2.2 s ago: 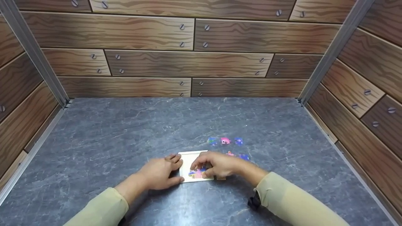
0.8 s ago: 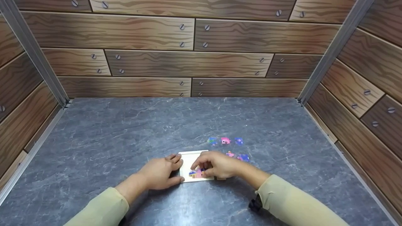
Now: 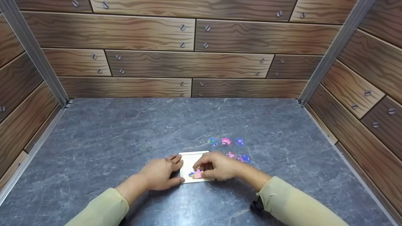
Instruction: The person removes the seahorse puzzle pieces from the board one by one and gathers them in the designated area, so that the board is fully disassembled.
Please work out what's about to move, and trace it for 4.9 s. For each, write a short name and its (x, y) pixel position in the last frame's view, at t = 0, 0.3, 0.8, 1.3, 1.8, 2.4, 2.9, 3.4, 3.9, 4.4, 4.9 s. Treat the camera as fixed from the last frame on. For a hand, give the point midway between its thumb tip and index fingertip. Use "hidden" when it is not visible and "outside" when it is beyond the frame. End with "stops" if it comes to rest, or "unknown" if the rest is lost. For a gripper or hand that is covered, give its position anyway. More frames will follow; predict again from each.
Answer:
pink and orange puzzle piece: (197, 174) (197, 174) (197, 174) (198, 170) (212, 166) (229, 168) (235, 172) stops
right hand: (204, 174) (204, 175) (204, 176) (205, 171) (217, 167) (234, 169) (240, 174) stops

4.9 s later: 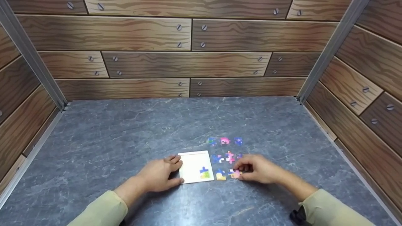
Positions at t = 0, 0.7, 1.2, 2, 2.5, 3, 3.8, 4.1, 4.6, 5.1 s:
right hand: (240, 175) (231, 166) (212, 172) (210, 176) stops

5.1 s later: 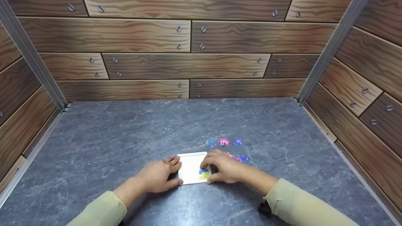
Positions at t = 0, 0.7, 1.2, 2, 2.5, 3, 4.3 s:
yellow, green and blue puzzle piece: (203, 174) (204, 174) (204, 174) (205, 174) (205, 174) (205, 173) (221, 170)
right hand: (209, 177) (209, 177) (211, 178) (211, 177) (211, 177) (212, 176) (227, 171)

